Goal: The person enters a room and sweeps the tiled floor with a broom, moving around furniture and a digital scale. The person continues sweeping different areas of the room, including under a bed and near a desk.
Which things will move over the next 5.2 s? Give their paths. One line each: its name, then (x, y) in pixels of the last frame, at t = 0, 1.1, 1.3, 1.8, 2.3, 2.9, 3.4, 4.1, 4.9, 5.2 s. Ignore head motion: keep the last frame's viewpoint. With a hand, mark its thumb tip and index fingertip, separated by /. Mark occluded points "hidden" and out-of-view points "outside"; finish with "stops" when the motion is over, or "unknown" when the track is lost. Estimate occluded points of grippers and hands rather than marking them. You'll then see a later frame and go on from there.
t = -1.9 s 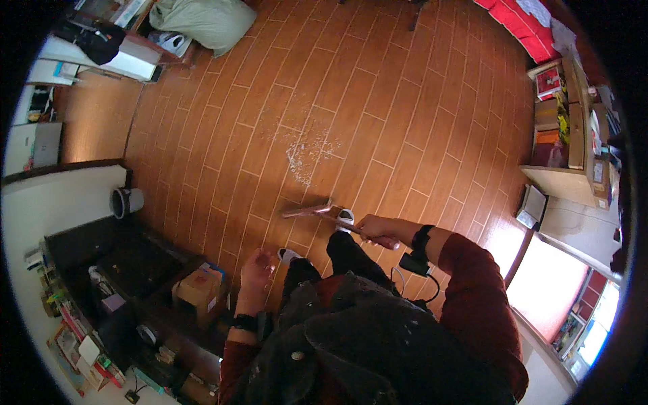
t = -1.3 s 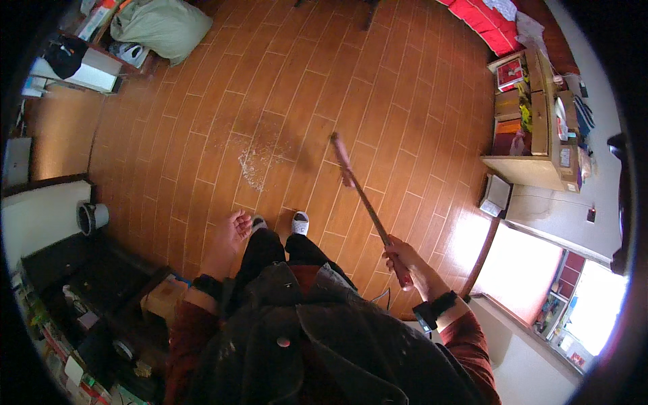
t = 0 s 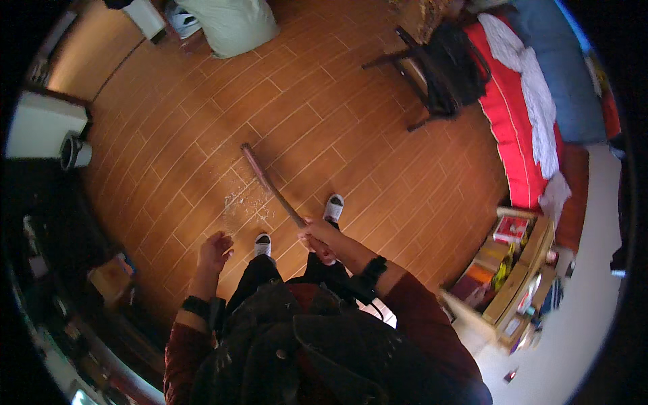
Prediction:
pink broom with metal handle: (282, 201) (285, 115) (257, 109) (297, 32) (280, 17) (221, 72) (242, 116) (261, 37) (219, 142) (212, 123)
left hand: (218, 233)/(223, 234) (241, 155)/(244, 156) (227, 150)/(229, 153) (220, 113)/(226, 115) (248, 112)/(255, 110) (270, 175)/(275, 171) (263, 193)/(267, 190) (254, 147)/(260, 145) (241, 204)/(246, 200) (230, 209)/(235, 204)
right hand: (300, 232)/(297, 224) (297, 136)/(307, 135) (278, 125)/(287, 122) (334, 37)/(327, 41) (289, 30)/(291, 28) (235, 85)/(235, 81) (269, 112)/(257, 108) (286, 34)/(285, 35) (242, 135)/(242, 133) (235, 107)/(236, 109)

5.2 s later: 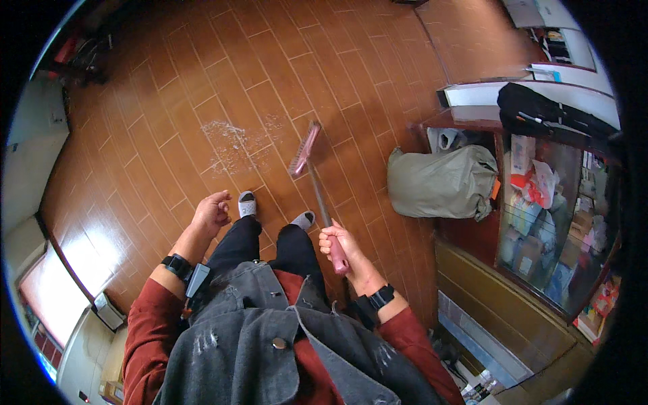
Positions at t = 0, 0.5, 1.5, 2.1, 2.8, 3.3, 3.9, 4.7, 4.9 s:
pink broom with metal handle: (319, 194) (387, 188) (437, 140) (451, 153) (445, 152) (431, 151) (356, 129) (430, 109) (404, 104)
left hand: (225, 192)/(229, 198) (273, 164)/(276, 169) (332, 136)/(334, 142) (364, 116)/(365, 123) (395, 125)/(396, 132) (342, 132)/(344, 138) (299, 146)/(305, 150) (338, 106)/(340, 111) (362, 96)/(363, 102)
right hand: (326, 227)/(324, 225) (392, 210)/(388, 209) (459, 161)/(457, 162) (466, 178)/(464, 176) (457, 175)/(459, 180) (440, 174)/(436, 170) (375, 148)/(373, 141) (431, 125)/(434, 129) (409, 117)/(404, 115)

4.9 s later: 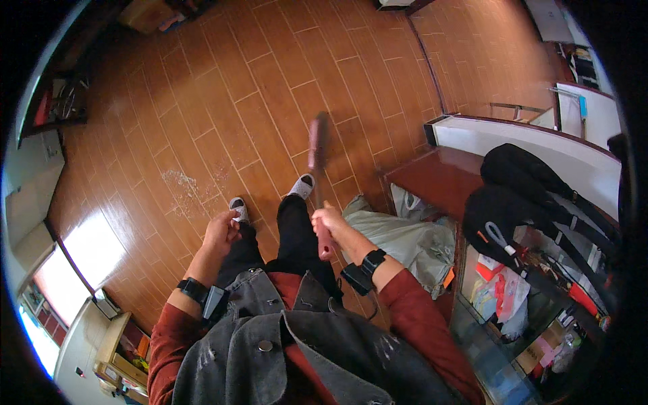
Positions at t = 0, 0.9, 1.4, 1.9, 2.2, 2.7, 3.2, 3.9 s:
pink broom with metal handle: (318, 189) (346, 120) outside outside outside outside (395, 4) outside
left hand: (233, 212)/(237, 215) (210, 114)/(214, 119) (181, 75)/(185, 77) outside outside outside outside outside
right hand: (314, 213)/(319, 202) (364, 162)/(359, 157) (274, 6)/(276, 11) (379, 16)/(381, 19) outside outside (397, 21)/(393, 21) outside

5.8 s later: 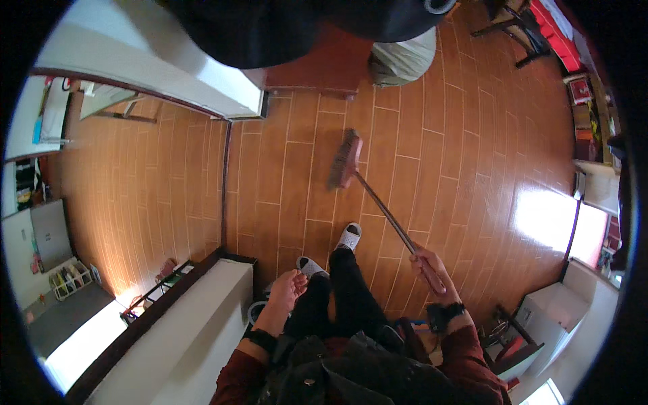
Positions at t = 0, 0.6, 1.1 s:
pink broom with metal handle: (384, 210) (348, 204) (327, 160)
left hand: (293, 273)/(297, 275) (306, 257)/(311, 260) (286, 251)/(289, 253)
right hand: (414, 250)/(407, 243) (370, 263)/(372, 264) (354, 204)/(347, 209)

